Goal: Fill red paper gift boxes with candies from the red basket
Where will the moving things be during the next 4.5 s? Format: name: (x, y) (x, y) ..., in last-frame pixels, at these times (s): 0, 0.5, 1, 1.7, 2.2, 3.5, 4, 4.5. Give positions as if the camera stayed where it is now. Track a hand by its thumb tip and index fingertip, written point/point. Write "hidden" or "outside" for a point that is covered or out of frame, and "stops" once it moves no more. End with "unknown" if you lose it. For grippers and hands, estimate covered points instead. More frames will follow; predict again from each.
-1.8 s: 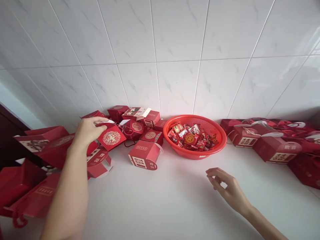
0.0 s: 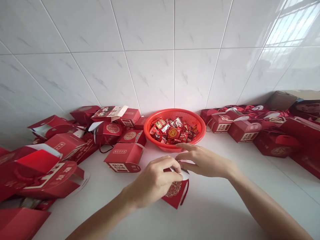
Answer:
red gift box with gold round emblem and red cord: (174, 189) (176, 186) (174, 184) (171, 184) (169, 188) (174, 171) stops
left hand: (174, 172)/(185, 183) (178, 200)/(179, 206) (175, 198)/(183, 187) (159, 163)/(167, 163) (162, 190)/(161, 163) (162, 135)/(163, 134) (174, 127)/(173, 126) (175, 117)/(174, 119)
right hand: (179, 164)/(177, 168) (191, 174)/(197, 173) (185, 181)/(192, 177) (182, 173)/(170, 167) (186, 212)/(178, 165) (176, 130)/(174, 127) (175, 142)/(172, 142) (183, 116)/(183, 118)

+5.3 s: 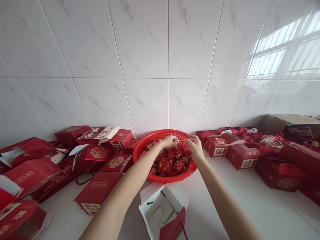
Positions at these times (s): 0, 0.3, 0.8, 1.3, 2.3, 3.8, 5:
handful of red and white wrapped candies: (187, 142) (185, 139) (180, 143) (183, 138) (188, 136) stops
left hand: (177, 149)/(178, 144) (175, 138)/(176, 131) (173, 130)/(173, 128) unknown
right hand: (185, 139)/(187, 136) (184, 140)/(185, 136) (181, 143)/(180, 141) (181, 138)/(184, 140) (185, 135)/(188, 138) (190, 134)/(193, 137) (188, 134)/(192, 136)

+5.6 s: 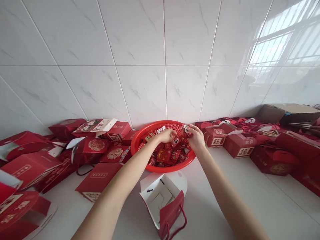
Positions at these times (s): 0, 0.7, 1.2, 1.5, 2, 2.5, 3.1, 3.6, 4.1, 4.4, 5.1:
red gift box with gold round emblem and red cord: (163, 203) (163, 203) (163, 203) (163, 203) (163, 203) (163, 203) (165, 207) (167, 211) (167, 212) (167, 217) (166, 217)
handful of red and white wrapped candies: (186, 131) (183, 131) (184, 133) (184, 133) (185, 132) (186, 124) (160, 176) (160, 187) (162, 205) (161, 218) (163, 215)
red and gold wrapped candy: hidden hidden (173, 141) (173, 142) (174, 143) (166, 159) (155, 223) hidden hidden hidden hidden
left hand: (173, 144)/(177, 138) (178, 134)/(178, 127) (174, 143)/(173, 139) (169, 146)/(170, 143) (171, 150)/(173, 148) (167, 162)/(169, 154) unknown
right hand: (186, 128)/(189, 125) (183, 128)/(187, 129) (183, 127)/(187, 129) (184, 127)/(188, 129) (184, 127)/(188, 129) (188, 121)/(192, 123) (158, 178)/(154, 177) (157, 185)/(154, 188) (160, 206)/(159, 206) (162, 205)/(158, 211) (175, 197)/(170, 203)

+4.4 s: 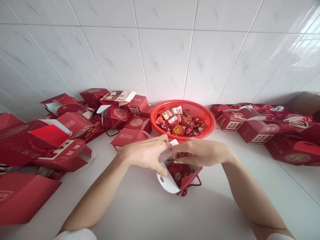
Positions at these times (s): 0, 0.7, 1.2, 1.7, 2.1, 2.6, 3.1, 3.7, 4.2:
red gift box with gold round emblem and red cord: (180, 173) (179, 173) (179, 169) (179, 172) (178, 173) (176, 170) (177, 168) (175, 169) (178, 162)
left hand: (167, 178)/(172, 160) (163, 166)/(173, 160) (163, 168)/(171, 154) (177, 190)/(186, 165) (176, 171)/(173, 160) (178, 172)/(174, 164) (179, 172)/(174, 162) (185, 157)/(187, 138) (185, 147)/(192, 125)
right hand: (180, 162)/(177, 166) (191, 159)/(186, 162) (194, 169)/(192, 150) (189, 158)/(188, 146) (188, 168)/(187, 165) (193, 157)/(193, 154) (192, 165)/(194, 166) (186, 154)/(189, 156) (175, 140)/(176, 141)

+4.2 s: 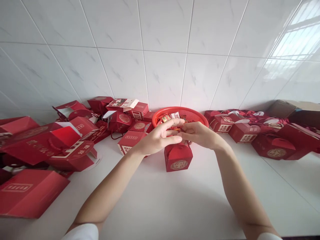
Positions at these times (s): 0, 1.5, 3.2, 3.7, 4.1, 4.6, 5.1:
red gift box with gold round emblem and red cord: (178, 156) (185, 160) hidden (256, 148) (256, 145) (256, 141) (255, 141)
left hand: (184, 138)/(188, 122) (184, 158)/(181, 153) (211, 195)/(194, 193) (210, 204)/(194, 200) (211, 208)/(195, 201) (213, 212)/(195, 204) (169, 144)/(162, 148)
right hand: (176, 135)/(176, 137) (184, 146)/(188, 146) unknown

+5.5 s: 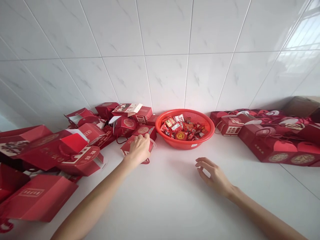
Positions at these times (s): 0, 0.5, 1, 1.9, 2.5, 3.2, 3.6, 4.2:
red gift box with cream characters and pale ribbon: (136, 149) (152, 158) (179, 164) (180, 168) (181, 169) stops
left hand: (144, 152)/(146, 142) (147, 146)/(149, 143) (169, 149)/(169, 153) (169, 171)/(168, 150) (169, 172)/(169, 152) (174, 164)/(176, 144) (174, 146)/(173, 142) (179, 148)/(184, 136)
right hand: (200, 168)/(196, 169) (177, 166)/(170, 157) (197, 165)/(195, 163) (196, 177)/(189, 150) (195, 182)/(190, 153) (196, 179)/(194, 149) (206, 145)/(201, 138) (189, 120)/(189, 120)

